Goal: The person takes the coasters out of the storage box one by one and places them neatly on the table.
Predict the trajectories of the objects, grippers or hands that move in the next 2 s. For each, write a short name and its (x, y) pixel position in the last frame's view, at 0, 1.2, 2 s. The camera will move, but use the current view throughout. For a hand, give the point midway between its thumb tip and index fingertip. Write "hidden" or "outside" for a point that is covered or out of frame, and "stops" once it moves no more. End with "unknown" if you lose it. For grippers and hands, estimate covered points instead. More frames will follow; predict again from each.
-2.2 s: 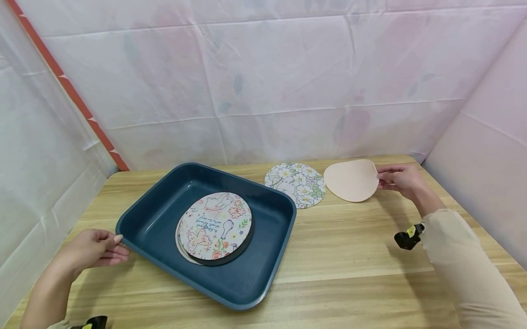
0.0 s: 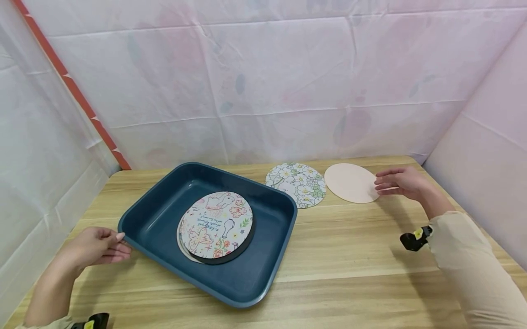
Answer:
right hand: (389, 178) (355, 163) (326, 156)

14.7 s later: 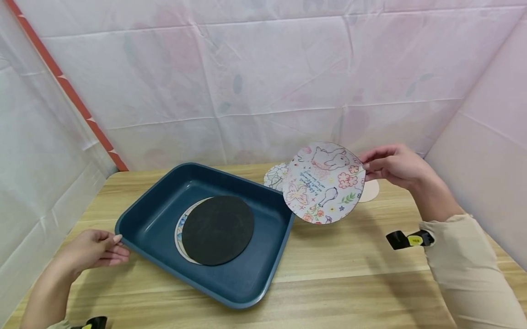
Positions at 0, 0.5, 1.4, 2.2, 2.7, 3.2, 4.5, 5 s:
round coaster with colorful animal doodles and text: (324, 183) (324, 184) (348, 193) (386, 181) (397, 178) (411, 174) (411, 194) (411, 199)
left hand: (125, 245) (114, 255) (113, 255) unknown
right hand: (373, 165) (372, 166) (391, 168) (437, 158) (451, 157) (467, 155) (460, 182) unknown

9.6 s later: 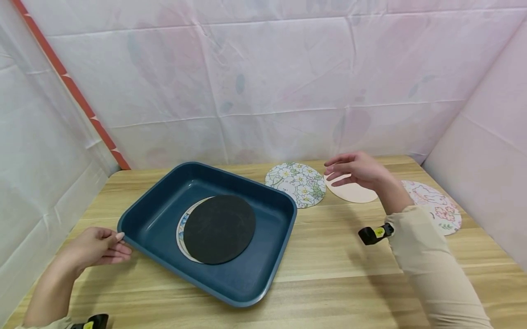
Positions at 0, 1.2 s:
right hand: (337, 166) (314, 159)

